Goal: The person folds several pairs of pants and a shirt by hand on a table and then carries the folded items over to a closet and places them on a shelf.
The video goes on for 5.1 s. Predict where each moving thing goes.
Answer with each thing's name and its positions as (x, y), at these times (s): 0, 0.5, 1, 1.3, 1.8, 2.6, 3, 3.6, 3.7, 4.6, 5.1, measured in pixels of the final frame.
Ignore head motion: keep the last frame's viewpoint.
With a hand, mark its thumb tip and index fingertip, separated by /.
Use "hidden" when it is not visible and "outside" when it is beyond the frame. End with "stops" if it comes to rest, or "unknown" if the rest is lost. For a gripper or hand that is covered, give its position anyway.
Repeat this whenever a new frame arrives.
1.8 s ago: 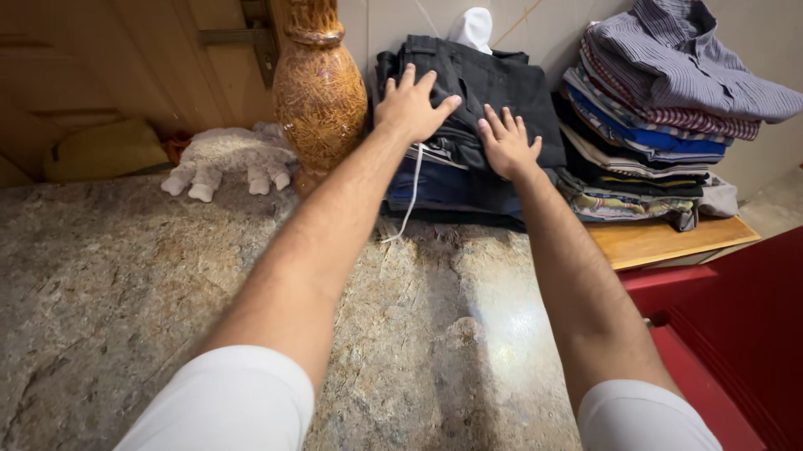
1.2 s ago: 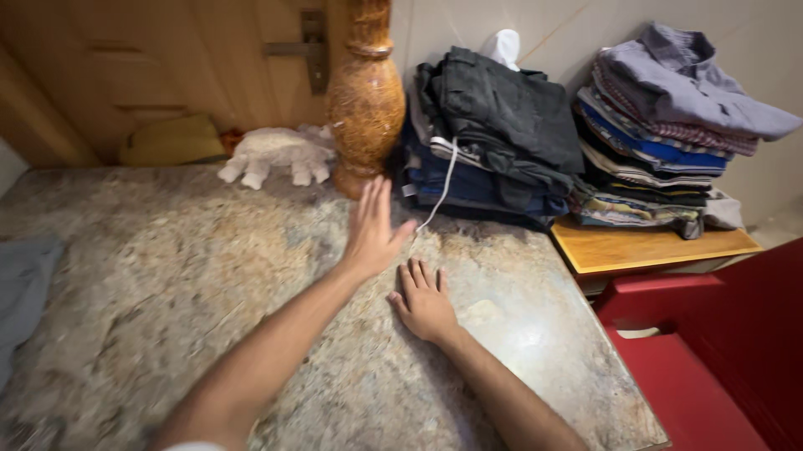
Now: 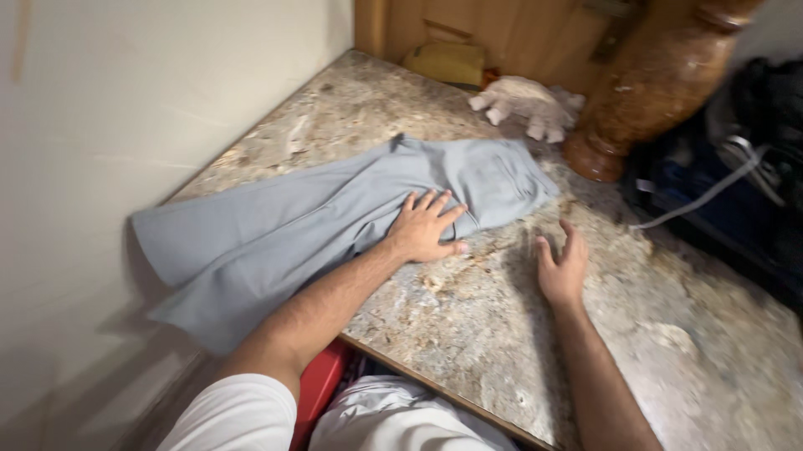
light gray cargo pants: (333, 219) (363, 225) (373, 241) (388, 231) (454, 239) (437, 228) (440, 230) (429, 234) (417, 227) (402, 192) (405, 192)
left hand: (463, 248)/(460, 204) (530, 269)/(543, 227) (583, 213)/(571, 223) (580, 188)/(575, 205) (419, 87)/(427, 96) (420, 184)/(411, 154) (422, 203)/(406, 169) (408, 207)/(388, 175) (405, 206)/(385, 178) (380, 177)/(348, 150) (375, 164)/(346, 139)
right hand: (540, 243)/(561, 223) (562, 262)/(572, 242) (578, 245)/(592, 243) (578, 247)/(580, 241) (606, 193)/(604, 194) (531, 282)/(538, 268) (534, 274)/(547, 280) (550, 227)/(552, 230) (599, 140)/(606, 133) (465, 237)/(473, 229) (471, 240)/(463, 237)

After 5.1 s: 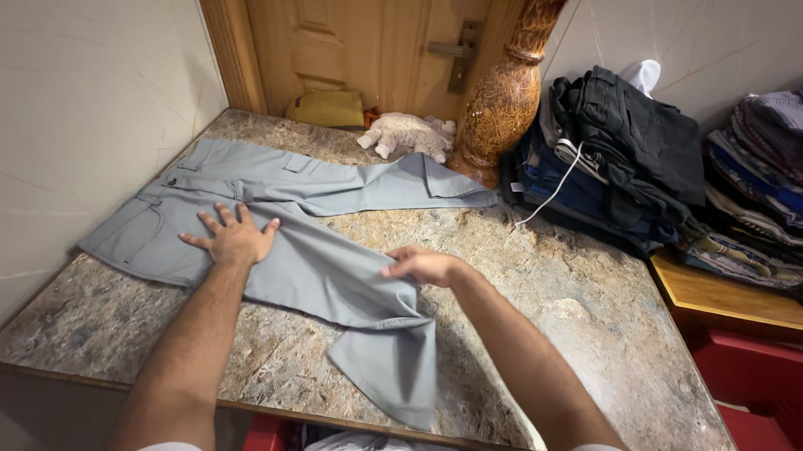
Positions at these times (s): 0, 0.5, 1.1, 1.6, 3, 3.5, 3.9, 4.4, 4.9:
light gray cargo pants: (307, 244) (314, 238) (379, 258) (404, 273) (412, 284) (401, 283) (401, 274) (417, 293) (405, 298)
left hand: (274, 221)/(238, 203) (282, 219)/(246, 200) (365, 256)/(339, 224) (409, 302)/(390, 260) (372, 286)/(361, 245) (327, 191)/(323, 179) (326, 190)/(319, 179) (347, 315)/(350, 281) (347, 318)/(351, 279)
right hand: (384, 272)/(378, 271) (534, 317)/(529, 306) (543, 303)/(563, 277) (588, 340)/(604, 310) (616, 330)/(645, 312) (485, 273)/(494, 258) (438, 273)/(451, 248) (462, 202)/(471, 199) (345, 180)/(374, 171)

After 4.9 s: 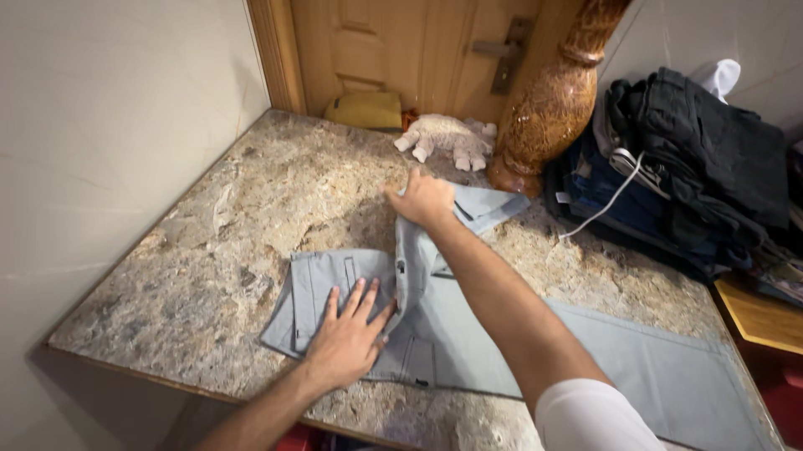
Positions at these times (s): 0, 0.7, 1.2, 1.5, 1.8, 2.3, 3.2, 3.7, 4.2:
light gray cargo pants: (445, 319) (446, 277) (455, 286) (474, 314) (467, 302) (448, 266) (445, 277) (457, 281) (448, 277)
left hand: (384, 338)/(390, 296) (363, 291)/(375, 255) (337, 262)/(368, 240) (319, 281)/(360, 260) (312, 296)/(349, 269) (306, 277)/(334, 253) (336, 274)/(343, 253) (449, 285)/(441, 244) (371, 259)/(357, 228)
right hand: (387, 190)/(416, 181) (560, 245)/(584, 213) (647, 254)/(667, 229) (693, 367)/(715, 339) (656, 380)/(661, 362) (690, 303)/(696, 284) (668, 342)/(685, 312) (509, 288)/(528, 259) (598, 318)/(626, 296)

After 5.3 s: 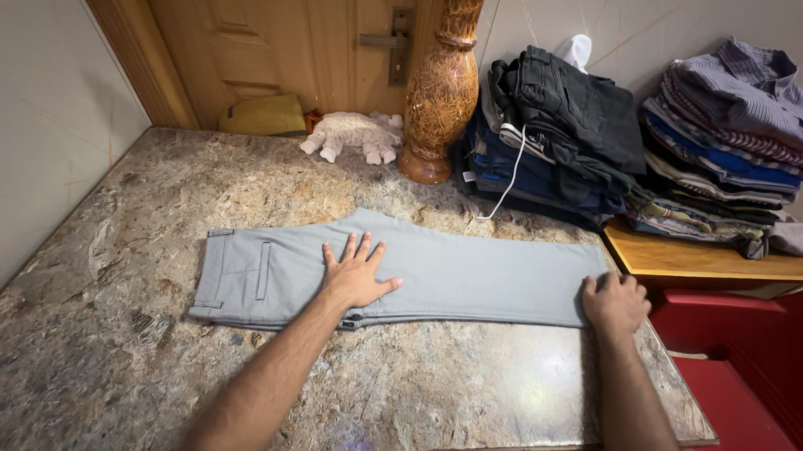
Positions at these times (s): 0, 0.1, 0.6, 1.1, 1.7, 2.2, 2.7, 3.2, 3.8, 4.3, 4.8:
light gray cargo pants: (404, 273) (406, 274) (405, 276) (427, 272) (390, 277) (389, 272) (447, 282) (393, 270) (380, 277) (390, 281) (405, 284)
left hand: (400, 283)/(380, 242) (400, 284)/(380, 243) (398, 285)/(378, 243) (419, 282)/(396, 243) (354, 252)/(348, 233) (359, 285)/(345, 254) (316, 252)/(318, 242) (309, 246)/(316, 241) (331, 261)/(314, 236) (329, 264)/(308, 240) (392, 292)/(371, 250)
right hand: (587, 279)/(614, 277) (589, 286)/(624, 294) (590, 293)/(636, 302) (635, 247)/(628, 243) (453, 244)/(461, 225) (509, 278)/(526, 276) (558, 221)/(549, 213) (335, 289)/(333, 247) (425, 315)/(441, 261) (455, 316)/(458, 280) (485, 326)/(485, 277)

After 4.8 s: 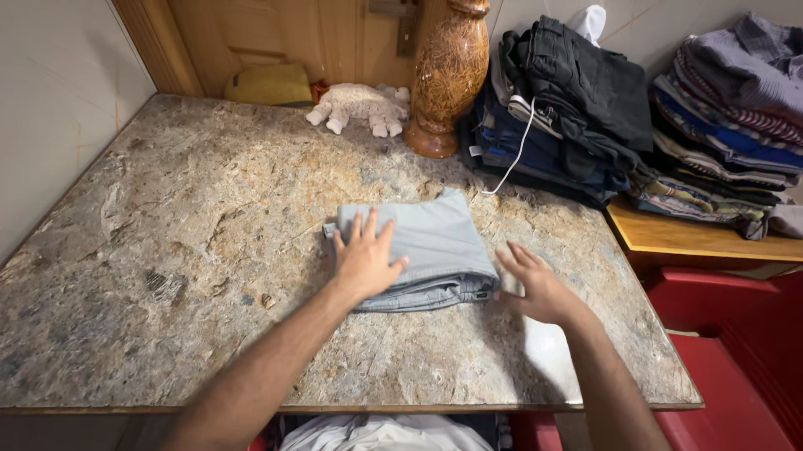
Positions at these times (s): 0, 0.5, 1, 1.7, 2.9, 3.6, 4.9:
light gray cargo pants: (417, 251) (411, 244) (413, 246) (411, 238) (436, 252) (636, 82) (595, 97)
left hand: (404, 258)/(384, 217) (408, 270)/(395, 232) (398, 260)/(388, 229) (347, 289)/(359, 257) (384, 245)/(377, 197) (562, 72)/(580, 38) (457, 215)/(450, 183)
right hand: (493, 293)/(495, 246) (447, 279)/(449, 243) (432, 254)/(442, 226) (491, 288)/(470, 256) (493, 290)/(498, 249) (702, 147)/(708, 107) (500, 241)/(525, 221)

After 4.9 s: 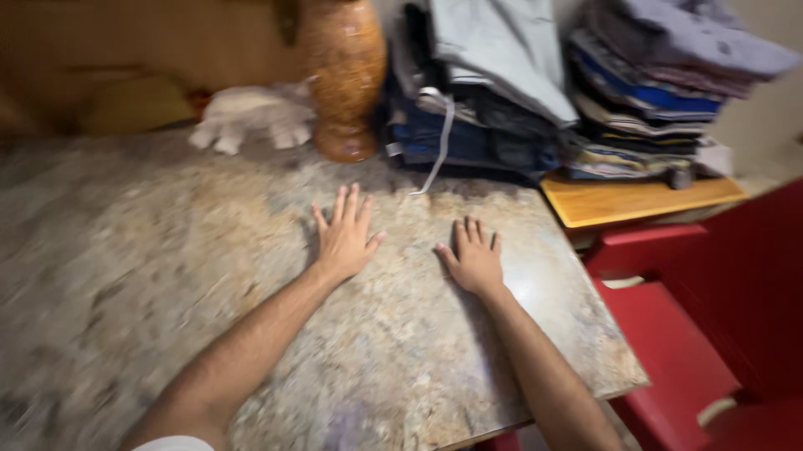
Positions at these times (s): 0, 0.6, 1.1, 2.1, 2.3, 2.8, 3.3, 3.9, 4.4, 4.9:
left hand: (384, 232)/(369, 197) (283, 253)/(258, 225) (289, 253)/(265, 225) (376, 348)/(355, 303) (407, 337)/(387, 292) (503, 272)/(485, 230) (667, 163)/(634, 118) (790, 50)/(748, 23) outside (737, 24)/(704, 2)
right hand: (438, 246)/(461, 217) (371, 242)/(393, 207) (371, 250)/(394, 216) (498, 399)/(534, 359) (508, 384)/(547, 345) (557, 343)/(596, 312) (795, 271)/outside (795, 144)/(787, 150) (741, 130)/(680, 153) (729, 136)/(664, 144)

